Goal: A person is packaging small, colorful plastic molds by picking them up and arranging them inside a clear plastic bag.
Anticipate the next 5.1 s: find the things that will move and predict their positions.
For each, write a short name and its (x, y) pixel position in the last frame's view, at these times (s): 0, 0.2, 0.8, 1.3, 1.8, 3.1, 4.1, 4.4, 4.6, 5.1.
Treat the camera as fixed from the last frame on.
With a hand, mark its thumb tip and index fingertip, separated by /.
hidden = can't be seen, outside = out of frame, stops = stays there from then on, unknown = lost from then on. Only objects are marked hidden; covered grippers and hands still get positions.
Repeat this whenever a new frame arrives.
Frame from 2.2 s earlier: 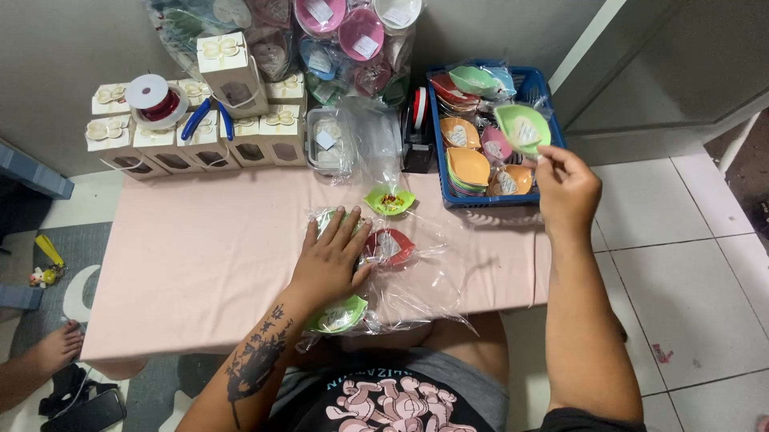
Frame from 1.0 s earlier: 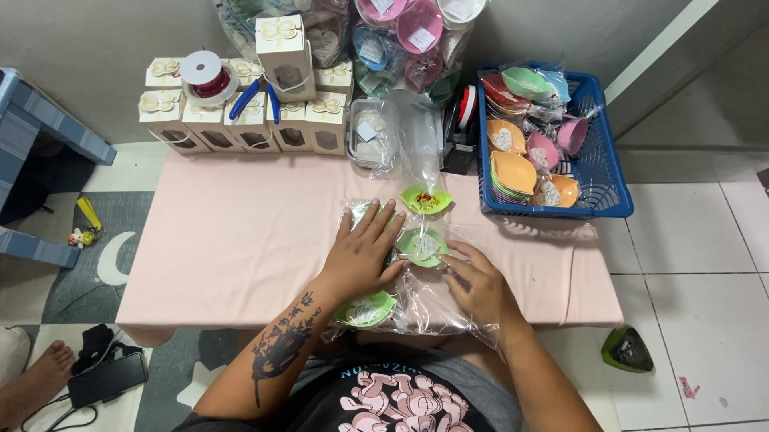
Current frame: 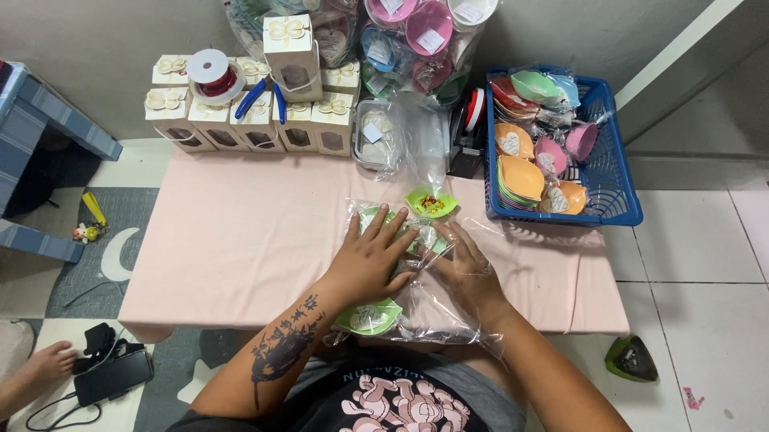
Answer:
orange leaf-shaped mold: (565, 198) (565, 198) (565, 198) (565, 198) (565, 198) (562, 201) (479, 281) (449, 251) (456, 253) (446, 250)
left hand: (412, 278)/(416, 231) (409, 278)/(416, 233) (409, 279)/(417, 235) (409, 276)/(416, 234) (408, 276)/(416, 234) (414, 274)/(416, 228) (408, 274)/(412, 230) (407, 274)/(411, 226) (405, 273)/(409, 224) (426, 291)/(433, 244)
right hand: (428, 261)/(424, 236) (434, 266)/(424, 250) (423, 269)/(423, 235) (457, 255)/(464, 230) (453, 260)/(467, 255) (578, 194)/(578, 169) (509, 280)/(492, 265) (477, 254)/(465, 248) (477, 258)/(475, 253) (453, 271)/(462, 253)

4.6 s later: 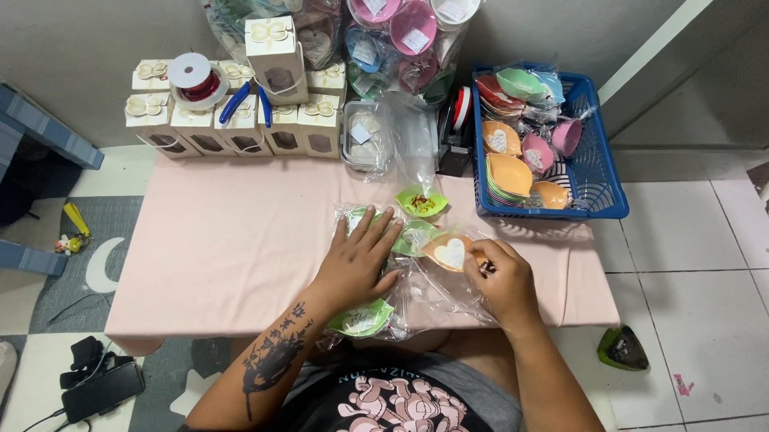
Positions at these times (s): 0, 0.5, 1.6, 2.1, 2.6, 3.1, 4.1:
orange leaf-shaped mold: (449, 252) (440, 249) (412, 240) (420, 226) (418, 233) stops
pink leaf-shaped mold: (536, 154) (536, 154) (536, 154) (536, 154) (536, 154) (542, 152) (589, 159)
left hand: (399, 274)/(402, 225) (421, 292)/(426, 245) (446, 336)/(471, 327) (435, 305)/(447, 262) (396, 260)/(401, 225) stops
right hand: (470, 256)/(468, 251) (447, 270)/(455, 252) (425, 253)/(410, 242) (430, 265)/(429, 246) (502, 257)/(499, 249) (559, 158)/(564, 185) (604, 176)/(615, 159)

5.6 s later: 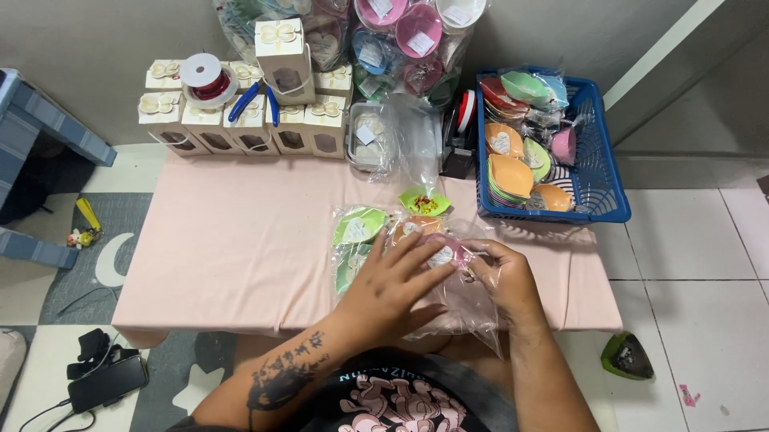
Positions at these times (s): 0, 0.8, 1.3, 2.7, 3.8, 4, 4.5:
pink leaf-shaped mold: (443, 253) (404, 243) (416, 240) (419, 231) (418, 231) stops
left hand: (444, 311)/(458, 267) (441, 260)/(447, 261) (431, 269)/(438, 257) (394, 267)/(402, 233) (401, 268)/(418, 231) stops
right hand: (471, 257)/(466, 237) (434, 271)/(440, 242) (451, 245)/(453, 234) (423, 242)/(444, 233) (423, 243)/(433, 222) (425, 240)/(439, 223) (444, 245)/(454, 244)

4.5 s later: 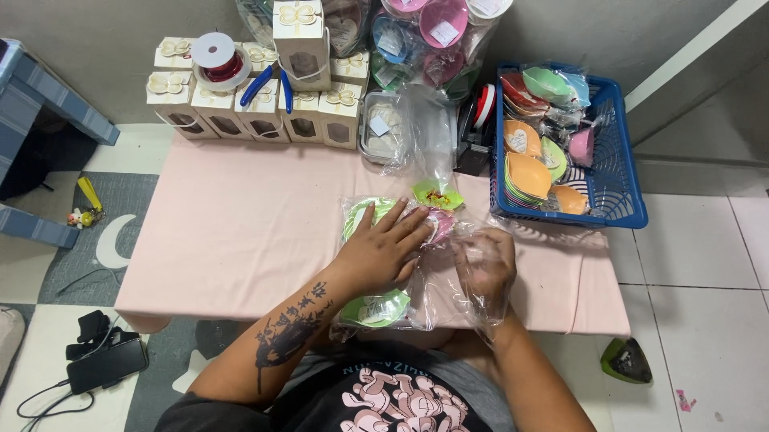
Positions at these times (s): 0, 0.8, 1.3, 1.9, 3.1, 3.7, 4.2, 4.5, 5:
left hand: (412, 262)/(431, 227) (430, 256)/(450, 223) (428, 254)/(450, 223) (423, 249)/(446, 220) (388, 255)/(406, 225) (365, 272)/(375, 247) (357, 270)/(371, 244) stops
right hand: (455, 243)/(465, 242) (437, 255)/(436, 250) (443, 250)/(443, 237) (457, 249)/(445, 240) (446, 261)/(435, 250) (422, 283)/(409, 273) (414, 284)/(404, 271) (415, 286)/(399, 270) (427, 271)/(413, 252)

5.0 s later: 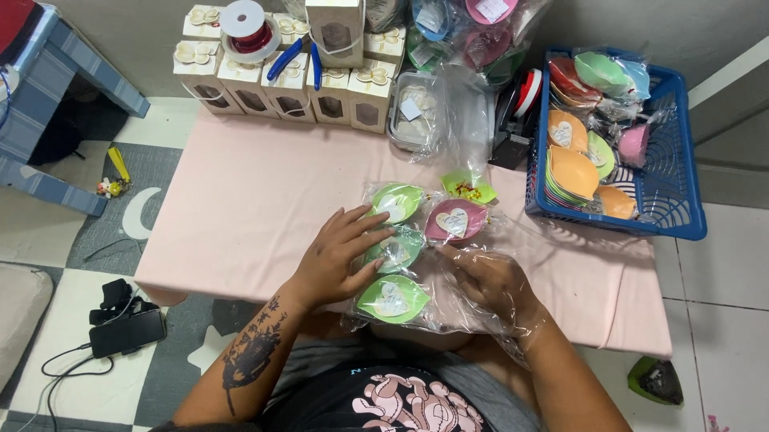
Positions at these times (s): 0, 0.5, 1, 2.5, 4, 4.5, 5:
left hand: (381, 262)/(393, 235) (384, 239)/(387, 209) (458, 241)/(471, 198) (468, 235)/(484, 202) unknown
right hand: (453, 268)/(440, 247) (457, 272)/(460, 258) (470, 244)/(468, 231) (458, 272)/(452, 245) (589, 149)/(584, 137) (560, 148)/(568, 154) (565, 144)/(576, 139)

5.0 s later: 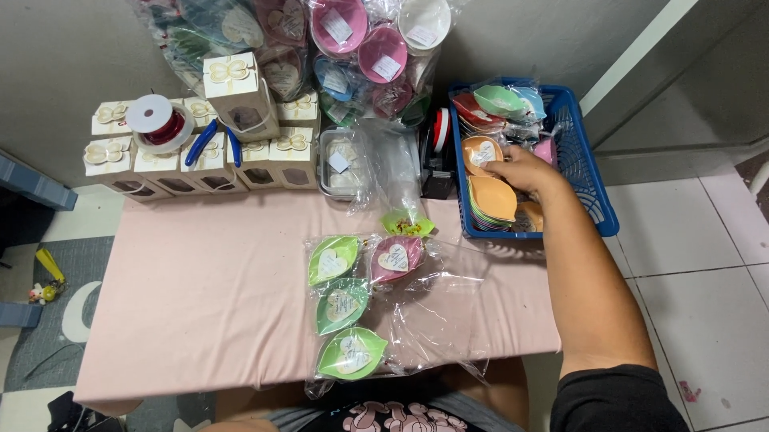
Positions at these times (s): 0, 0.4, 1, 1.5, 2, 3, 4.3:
orange leaf-shaped mold: (483, 152) (501, 142) (565, 122) (462, 281) (418, 273) (449, 305) (408, 310)
stack of orange and pink molds: hidden (494, 161) (538, 143) (430, 284) (347, 291) (253, 289) (253, 289)
right hand: (483, 171)/(492, 163) (500, 158)/(507, 138) (568, 125)/(563, 133) (473, 268)/(456, 241) (448, 262)/(431, 244) (464, 305)/(453, 273) (420, 327)/(410, 298)

